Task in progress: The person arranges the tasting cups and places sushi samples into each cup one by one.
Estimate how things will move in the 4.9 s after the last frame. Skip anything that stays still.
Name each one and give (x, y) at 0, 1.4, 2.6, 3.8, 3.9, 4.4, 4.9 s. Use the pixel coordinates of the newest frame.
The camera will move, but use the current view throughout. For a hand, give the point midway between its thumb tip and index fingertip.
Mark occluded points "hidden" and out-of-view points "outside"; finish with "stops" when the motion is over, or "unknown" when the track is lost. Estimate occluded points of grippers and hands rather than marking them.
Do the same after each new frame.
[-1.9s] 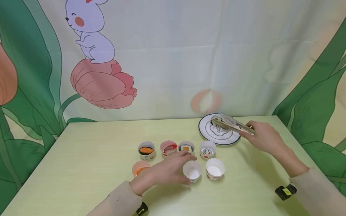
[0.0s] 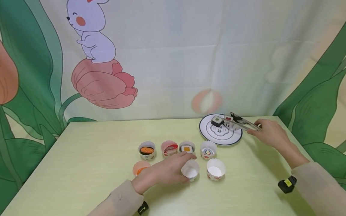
metal serving tongs: (243, 123) (245, 125) (233, 141) (229, 157) (228, 158) (225, 163) (222, 167)
sushi roll with red center: (228, 121) (227, 121) (210, 136) (200, 151) (199, 153) (196, 159) (192, 164)
right hand: (238, 127) (241, 129) (230, 144) (225, 158) (225, 159) (224, 163) (220, 167)

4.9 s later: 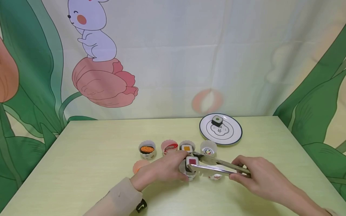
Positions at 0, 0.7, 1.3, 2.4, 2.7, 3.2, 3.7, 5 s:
metal serving tongs: (222, 166) (219, 168) (222, 166) (230, 152) (231, 148) (232, 139) (234, 131) (234, 123)
sushi roll with red center: (192, 163) (190, 166) (190, 170) (190, 170) (190, 170) (190, 170) (190, 170) hidden
left hand: (184, 163) (184, 163) (185, 163) (186, 162) (188, 162) (191, 162) (195, 161) (204, 160)
right hand: (220, 166) (216, 166) (218, 164) (225, 152) (226, 148) (227, 140) (229, 134) (229, 125)

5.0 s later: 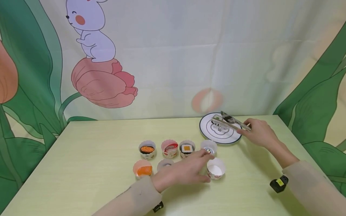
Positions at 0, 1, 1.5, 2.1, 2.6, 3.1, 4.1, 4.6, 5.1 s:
metal serving tongs: (234, 123) (233, 123) (233, 124) (234, 125) (237, 128) (240, 133) (245, 138) (250, 141) (254, 144)
sushi roll with green center: (217, 121) (217, 121) (217, 121) (218, 123) (219, 125) (219, 128) (220, 135) (222, 138) (224, 140)
right hand: (229, 126) (228, 126) (228, 127) (230, 129) (232, 132) (234, 135) (239, 140) (245, 142) (249, 144)

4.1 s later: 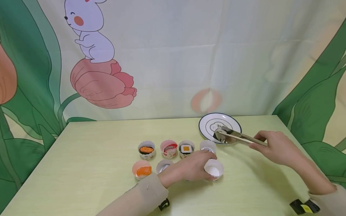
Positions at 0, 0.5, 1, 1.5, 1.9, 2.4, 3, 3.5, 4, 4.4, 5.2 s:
metal serving tongs: (244, 138) (249, 142) (253, 144) (255, 148) (254, 152) (253, 157) (250, 161) (245, 163) (247, 161) (248, 158) (254, 144)
sushi roll with green center: (220, 135) (221, 138) (222, 141) (222, 145) (221, 150) (221, 157) (218, 164) (215, 164) (213, 169) stops
right hand: (238, 140) (244, 142) (248, 144) (249, 147) (250, 150) (251, 154) (247, 159) (243, 160) (244, 158) (244, 156) (248, 145)

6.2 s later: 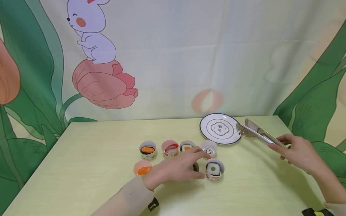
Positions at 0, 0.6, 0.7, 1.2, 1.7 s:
metal serving tongs: (265, 137) (272, 140) (274, 140) (281, 141) (284, 142)
left hand: (200, 160) (188, 154) (186, 154) (177, 150) (170, 147)
right hand: (256, 139) (264, 141) (265, 141) (271, 143) (275, 143)

